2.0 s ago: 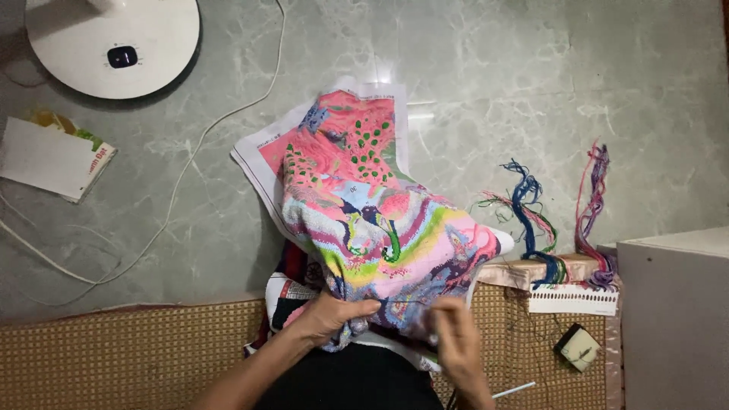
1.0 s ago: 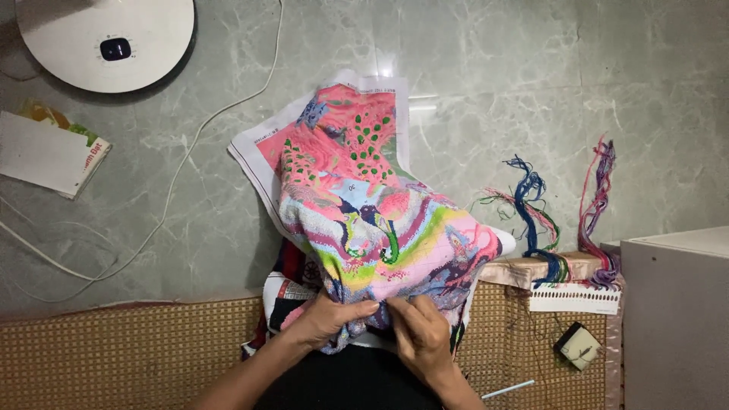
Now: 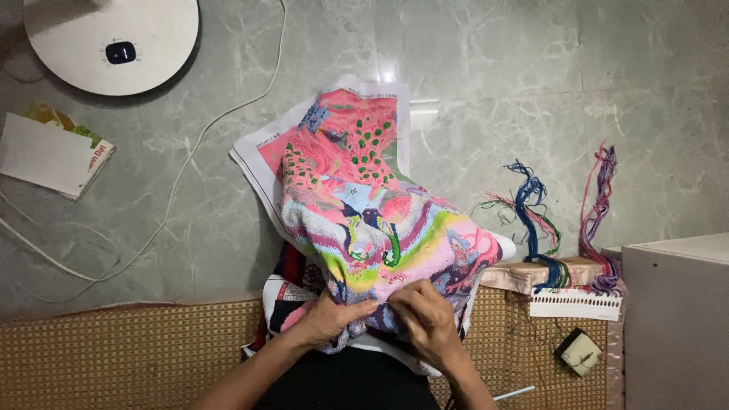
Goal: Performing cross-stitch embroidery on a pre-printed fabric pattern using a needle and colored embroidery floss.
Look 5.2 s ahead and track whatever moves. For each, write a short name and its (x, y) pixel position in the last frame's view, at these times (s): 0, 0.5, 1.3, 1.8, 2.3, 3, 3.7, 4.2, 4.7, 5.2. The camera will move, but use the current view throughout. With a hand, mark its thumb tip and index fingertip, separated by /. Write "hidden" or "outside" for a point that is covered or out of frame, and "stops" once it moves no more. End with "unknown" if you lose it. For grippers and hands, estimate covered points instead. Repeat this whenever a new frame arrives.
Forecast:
needle with dark embroidery thread: (386, 301) (385, 301) hidden hidden hidden (431, 233) (425, 284) (379, 299) stops
right hand: (394, 307)/(389, 301) (393, 306)/(387, 301) (377, 316)/(379, 297) (580, 178)/(627, 190) (653, 230)/(630, 226) (426, 240)/(427, 235) (428, 290)/(425, 286) (389, 308)/(383, 297) stops

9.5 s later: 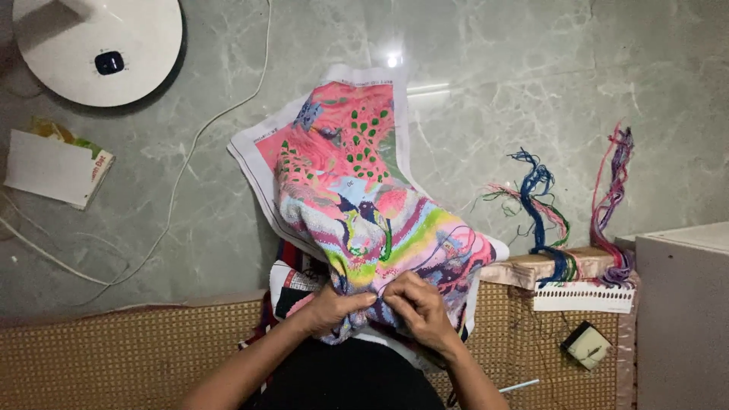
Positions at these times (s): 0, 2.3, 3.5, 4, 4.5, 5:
left hand: (370, 301)/(379, 279) (375, 314)/(376, 285) (371, 313)/(372, 285) (368, 310)/(369, 290) (369, 313)/(374, 294) (368, 314)/(375, 288)
right hand: (387, 299)/(383, 299) (439, 316)/(434, 315) (392, 314)/(386, 300) (389, 308)/(385, 301) (387, 312)/(383, 307) (386, 312)/(382, 310)

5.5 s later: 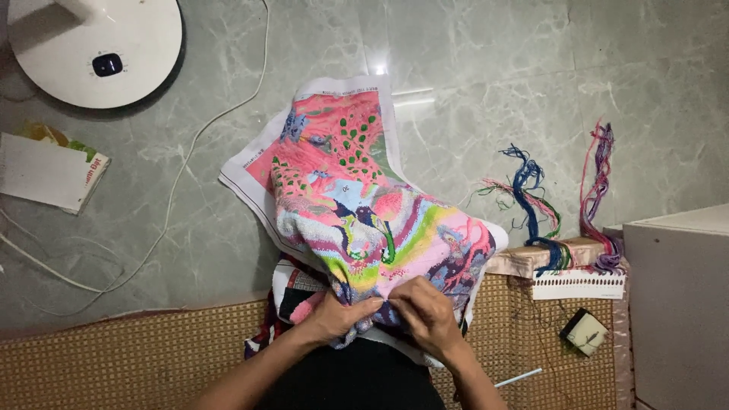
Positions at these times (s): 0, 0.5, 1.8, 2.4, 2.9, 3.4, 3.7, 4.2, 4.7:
left hand: (376, 306)/(383, 287) (376, 308)/(380, 282) (376, 305)/(382, 276) (379, 316)/(387, 286) (377, 305)/(386, 272) (380, 306)/(389, 284) (375, 316)/(386, 287) (376, 310)/(381, 286) (375, 308)/(379, 288)
right hand: (393, 300)/(390, 300) (398, 300)/(397, 302) (397, 303)/(390, 301) (377, 314)/(382, 299) unknown

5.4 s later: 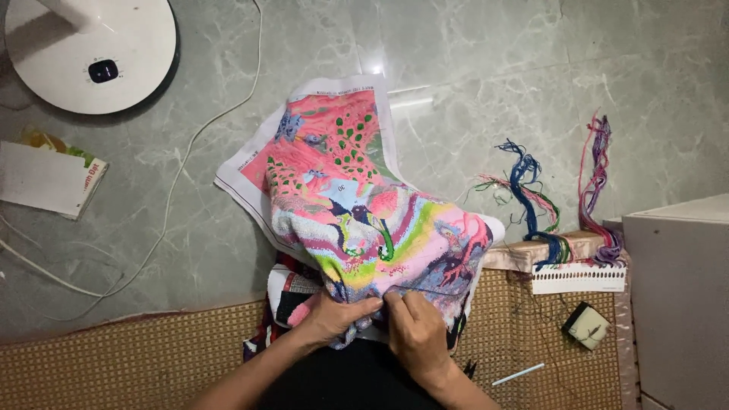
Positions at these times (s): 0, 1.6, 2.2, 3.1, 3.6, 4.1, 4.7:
right hand: (391, 303)/(388, 291) (402, 298)/(400, 301) (370, 318)/(380, 300) unknown

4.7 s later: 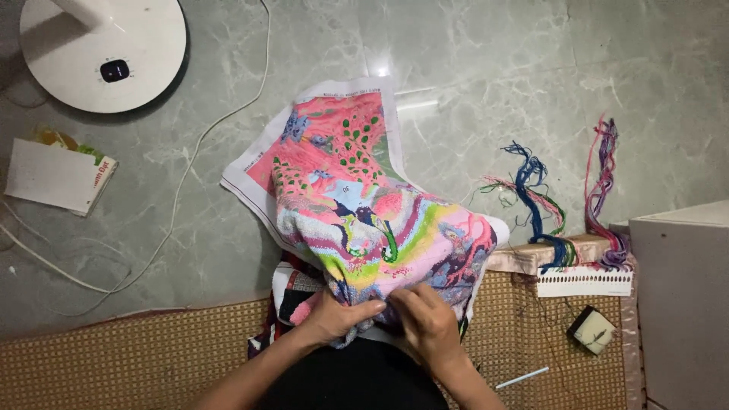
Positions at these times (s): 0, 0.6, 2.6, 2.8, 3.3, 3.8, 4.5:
needle with dark embroidery thread: (388, 297) (388, 301) (422, 295) (391, 299) (386, 300) stops
right hand: (397, 301)/(394, 292) (397, 306)/(390, 301) (437, 305)/(430, 297) (396, 310)/(393, 297) (395, 310)/(391, 299) (395, 309)/(390, 297) (388, 305)/(384, 293)

